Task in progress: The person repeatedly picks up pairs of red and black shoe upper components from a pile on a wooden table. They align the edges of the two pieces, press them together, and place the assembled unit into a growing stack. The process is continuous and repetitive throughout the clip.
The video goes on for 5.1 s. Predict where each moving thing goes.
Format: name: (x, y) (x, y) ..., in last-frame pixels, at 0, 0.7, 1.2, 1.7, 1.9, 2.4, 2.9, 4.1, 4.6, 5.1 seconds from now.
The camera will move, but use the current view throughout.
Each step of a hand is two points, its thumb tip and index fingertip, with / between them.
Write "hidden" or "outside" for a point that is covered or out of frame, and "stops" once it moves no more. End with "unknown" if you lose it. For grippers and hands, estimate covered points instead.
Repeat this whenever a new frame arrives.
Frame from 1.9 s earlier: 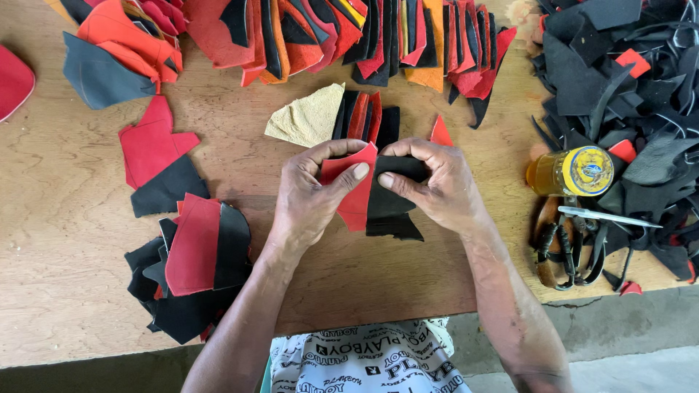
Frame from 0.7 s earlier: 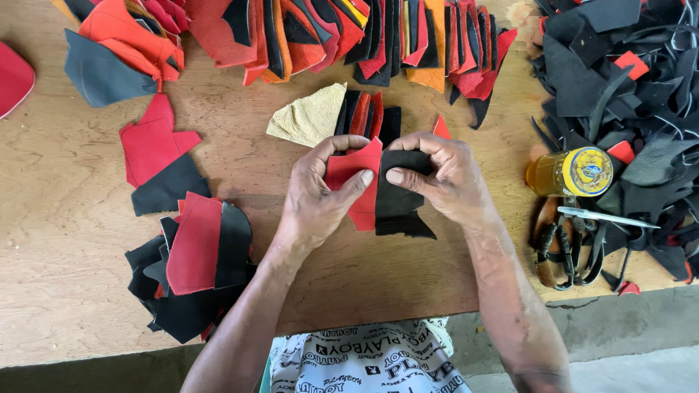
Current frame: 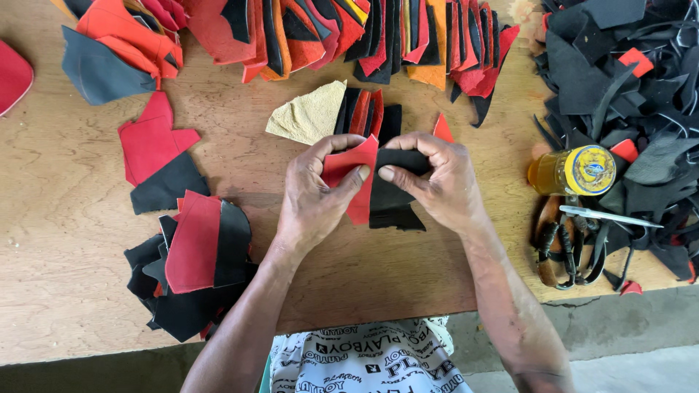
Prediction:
joined red and black leather piece: (371, 183) (374, 179) (371, 188) (372, 172) (370, 169) (382, 193) (396, 219) (394, 220) (394, 225) (405, 211)
small red triangular leather scrap: (442, 129) (442, 129) (442, 129) (442, 129) (442, 129) (454, 135) (443, 152) (398, 182) (435, 178) (477, 172)
left hand: (366, 170)/(363, 144) (368, 160)/(368, 147) (369, 166)/(364, 149) (365, 168)/(362, 146) (360, 167)/(359, 147) (357, 180)/(343, 140) (378, 232)/(378, 194) (374, 232)/(374, 200) (373, 231)/(372, 199) (375, 218)/(368, 214)
right hand: (381, 172)/(389, 150) (385, 165)/(387, 153) (381, 167)/(385, 156) (385, 169)/(388, 146) (378, 177)/(384, 152) (465, 128)/(452, 121) (451, 163)/(451, 153) (406, 194)/(415, 190) (412, 209)/(406, 198) (488, 202)/(505, 191)

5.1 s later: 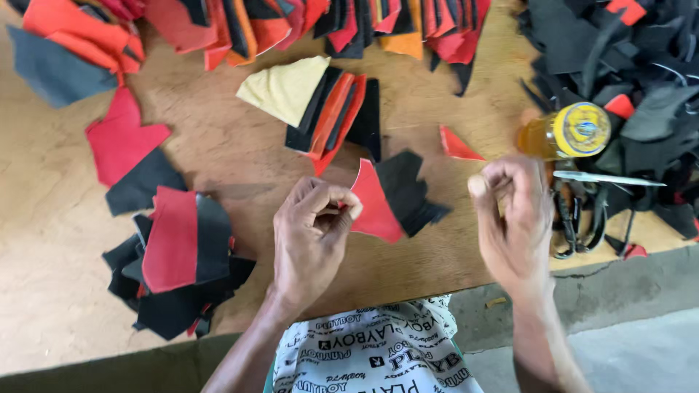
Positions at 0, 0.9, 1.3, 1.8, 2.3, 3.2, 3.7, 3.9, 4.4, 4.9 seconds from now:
joined red and black leather piece: (389, 199) (190, 245) (205, 251) (184, 278) (185, 290) (158, 300) (183, 280) (182, 283) (185, 278) (258, 247)
stack of joined leather pieces: (178, 262) (178, 262) (169, 262) (175, 271) (184, 261) (169, 264) (171, 262) (168, 257) (166, 252) (177, 260)
left hand: (359, 208)/(352, 204) (255, 295)/(124, 247) (238, 291)/(124, 239) (177, 257)/(120, 237) (217, 276)/(143, 234) (247, 323)/(137, 217) (212, 330)/(145, 234) (201, 305)/(149, 224) (245, 311)/(167, 221) (201, 274)/(172, 228)
right hand: (473, 185)/(490, 172) (247, 219)/(258, 172) (268, 210)/(258, 183) (253, 243)/(224, 183) (267, 237)/(236, 192) (237, 271)/(156, 182) (247, 258)/(174, 168) (242, 259)/(181, 172) (249, 246)/(213, 161) (304, 208)/(298, 184)

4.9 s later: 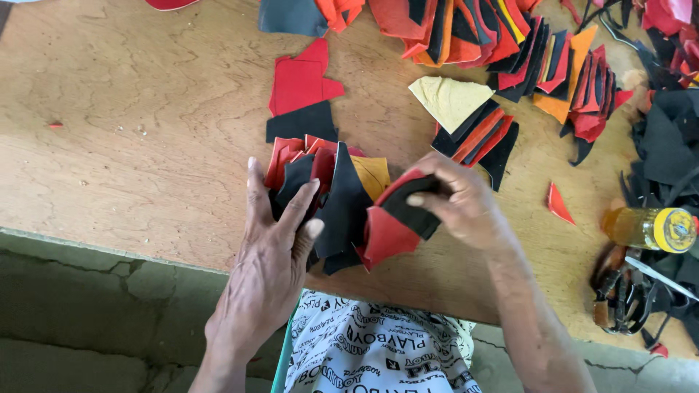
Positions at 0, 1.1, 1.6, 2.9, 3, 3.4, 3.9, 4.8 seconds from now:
joined red and black leather piece: (398, 218) hidden hidden (419, 182) stops
stack of joined leather pieces: (325, 205) (316, 203) (317, 194) (349, 182) stops
orange leather piece: hidden hidden hidden (477, 158) (481, 147) (541, 142) (468, 184) (457, 171)
left hand: (318, 228)/(308, 178) (356, 258)/(386, 184) (390, 221)/(396, 159) (449, 190)/(484, 140) (461, 181)/(485, 138) (462, 163)/(473, 133) (469, 144)/(491, 137) (463, 176)/(462, 148)
right hand: (407, 203)/(410, 181) (389, 236)/(389, 193) (401, 211)/(401, 186) (477, 177)/(492, 149) (475, 177)/(492, 150) (546, 164)/(562, 143) (491, 177)/(510, 153) (497, 160)/(506, 141)

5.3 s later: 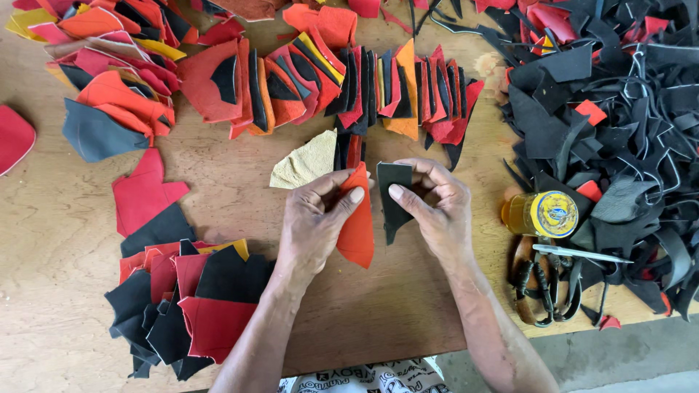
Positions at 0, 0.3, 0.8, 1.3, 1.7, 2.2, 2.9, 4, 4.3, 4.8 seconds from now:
orange leather piece: (355, 218) (359, 217) (357, 216) (357, 217) (357, 218) (357, 218) (358, 220) (368, 225) (371, 215) (359, 215)
black leather piece: (394, 199) (390, 205) (390, 204) (389, 205) (389, 205) (389, 206) (388, 210) (397, 222) (400, 214) (390, 207)
left hand: (363, 192)/(363, 173) (363, 192)/(360, 169) (362, 194)/(359, 169) (363, 195)/(360, 170) (364, 195)/(361, 170) (364, 194)/(360, 170) (363, 194)/(363, 173) (377, 194)/(377, 193) (374, 198)/(376, 177) (366, 197)/(364, 175)
right hand: (393, 190)/(398, 165) (391, 192)/(394, 173) (388, 192)/(393, 177) (387, 192)/(391, 178) (387, 192)/(390, 178) (388, 192)/(391, 178) (387, 196)/(391, 179) (391, 196)/(393, 192) (401, 185)/(396, 181) (385, 199)/(392, 178)

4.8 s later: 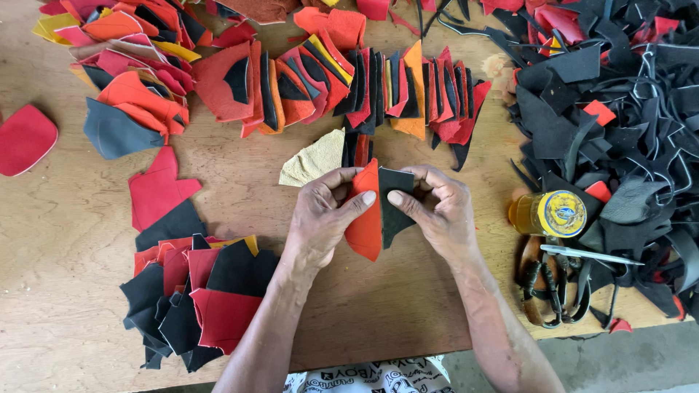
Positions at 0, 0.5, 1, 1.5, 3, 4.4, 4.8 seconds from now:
orange leather piece: (365, 212) (363, 211) (364, 212) (399, 179) stops
black leather piece: (395, 204) (394, 203) (393, 206) (364, 162) (362, 184) stops
left hand: (371, 195)/(370, 173) (372, 196)/(367, 172) (375, 202)/(372, 175) (359, 187)/(338, 174) (370, 194)/(363, 177) (375, 194)/(368, 180) (375, 195)/(368, 181)
right hand: (391, 197)/(398, 176) (388, 200)/(396, 177) (385, 202)/(394, 184) (395, 197)/(404, 153) (386, 194)/(402, 171) stops

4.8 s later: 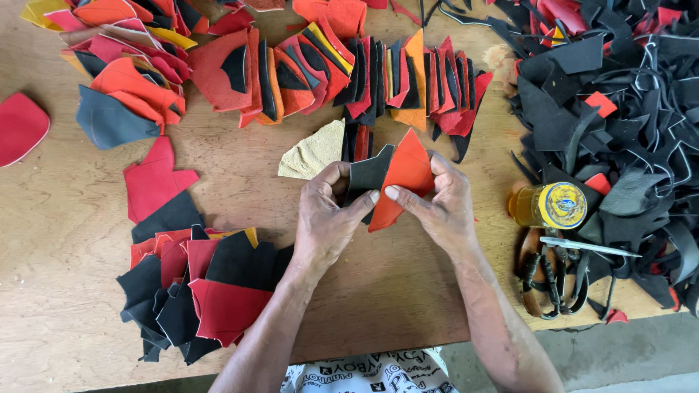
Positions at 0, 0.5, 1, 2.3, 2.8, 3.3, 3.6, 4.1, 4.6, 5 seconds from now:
orange leather piece: (404, 179) (404, 181) (400, 188) (398, 190) (398, 189) (395, 191) (395, 194) stops
black leather piece: (368, 180) (367, 179) (364, 185) (365, 199) (363, 196) (367, 203) (365, 205) stops
left hand: (378, 191)/(371, 177) (376, 190)/(357, 167) (379, 193)/(364, 169) (373, 190)/(369, 166) (374, 188)/(369, 167) (377, 185)/(372, 163) (374, 184)/(371, 166) (376, 186)/(375, 170) stops

